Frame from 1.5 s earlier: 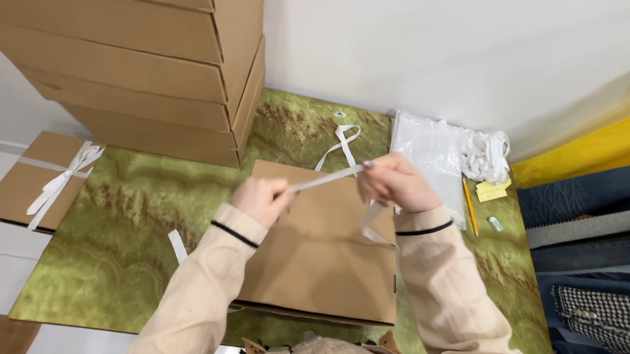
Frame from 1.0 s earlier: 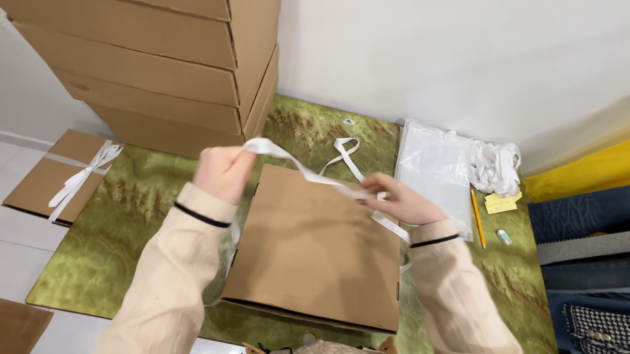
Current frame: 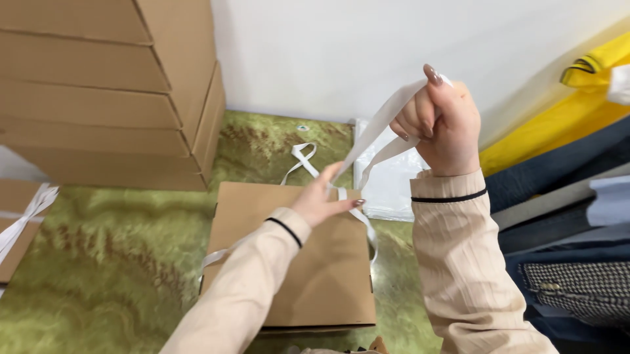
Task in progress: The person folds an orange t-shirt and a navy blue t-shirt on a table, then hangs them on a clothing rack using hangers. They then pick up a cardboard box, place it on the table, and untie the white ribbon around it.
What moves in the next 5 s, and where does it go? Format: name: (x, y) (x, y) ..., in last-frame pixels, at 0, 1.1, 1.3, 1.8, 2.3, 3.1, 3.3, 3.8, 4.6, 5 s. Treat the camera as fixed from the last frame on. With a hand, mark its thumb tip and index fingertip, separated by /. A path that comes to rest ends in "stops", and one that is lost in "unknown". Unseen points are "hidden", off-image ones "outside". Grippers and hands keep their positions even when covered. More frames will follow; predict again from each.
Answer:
long white ribbon: (379, 133) (395, 186) (408, 185) (436, 195) (541, 195) (464, 202) (495, 195) (619, 222) (513, 201) (622, 229)
left hand: (357, 203)/(348, 165) (400, 195)/(385, 207) (413, 192)/(399, 206) (374, 219)/(379, 195) (396, 244)/(392, 256) (484, 174)/(473, 183) (439, 211)/(434, 174) (411, 209)/(408, 225) (436, 209)/(444, 173) (400, 217)/(397, 230)
right hand: (436, 72)/(433, 131) (377, 231)/(396, 181) (353, 216)/(359, 189) (429, 172)/(430, 204) outside/(588, 181) (419, 205)/(414, 218) (469, 180)/(459, 215) outside/(623, 214) (481, 184)/(459, 206) outside/(623, 230)

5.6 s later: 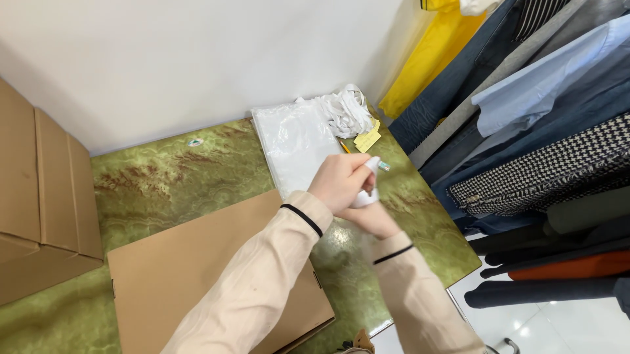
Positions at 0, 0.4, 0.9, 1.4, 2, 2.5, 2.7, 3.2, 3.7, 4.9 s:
long white ribbon: (367, 189) (412, 160) (421, 181) (393, 199) (327, 262) (325, 275) (325, 271) (325, 238) (344, 227) (368, 80)
left hand: (371, 167)/(373, 185) (347, 202)/(337, 155) (376, 252)/(365, 210) (374, 259)/(376, 260) (338, 224)/(360, 242) (350, 260)/(357, 253) (343, 263)/(345, 257) (330, 250)/(335, 256) (363, 226)/(358, 229) (333, 176)/(336, 174)
right hand: (338, 209)/(342, 189) (398, 151)/(381, 170) (428, 145)/(420, 186) (381, 162)/(379, 195) (342, 233)/(352, 238) (317, 226)/(330, 234) (311, 229)/(320, 234) (353, 239)/(344, 199) (368, 214)/(341, 178) (359, 87)/(367, 86)

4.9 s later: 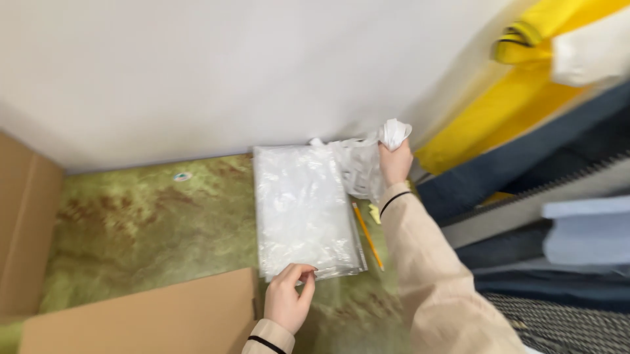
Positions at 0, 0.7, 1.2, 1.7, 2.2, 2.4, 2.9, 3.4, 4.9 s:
long white ribbon: (395, 136) (372, 158) stops
flat brown cardboard box: (148, 329) (148, 329) outside outside outside outside (159, 326) outside (162, 302)
left hand: (310, 277)/(314, 273) outside outside outside outside outside outside outside outside
right hand: (380, 144)/(392, 143) (336, 215)/(351, 188) outside outside outside outside outside outside outside

